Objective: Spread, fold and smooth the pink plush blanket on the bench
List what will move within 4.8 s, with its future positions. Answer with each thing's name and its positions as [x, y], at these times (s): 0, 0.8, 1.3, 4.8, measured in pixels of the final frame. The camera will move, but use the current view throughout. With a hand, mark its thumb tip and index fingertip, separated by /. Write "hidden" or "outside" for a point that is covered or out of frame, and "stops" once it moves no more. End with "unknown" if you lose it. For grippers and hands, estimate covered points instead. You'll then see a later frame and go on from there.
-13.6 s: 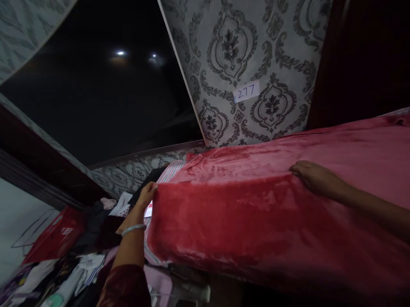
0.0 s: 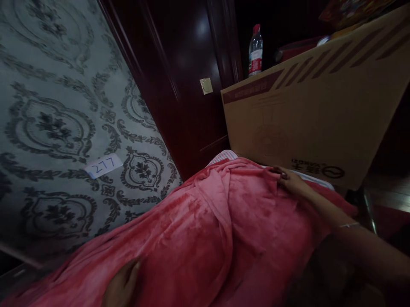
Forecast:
pink plush blanket: [195, 239] [209, 223] [209, 226] [199, 233]
left hand: [138, 263]/[142, 259] [202, 178]/[203, 177] [237, 161]/[238, 162] unknown

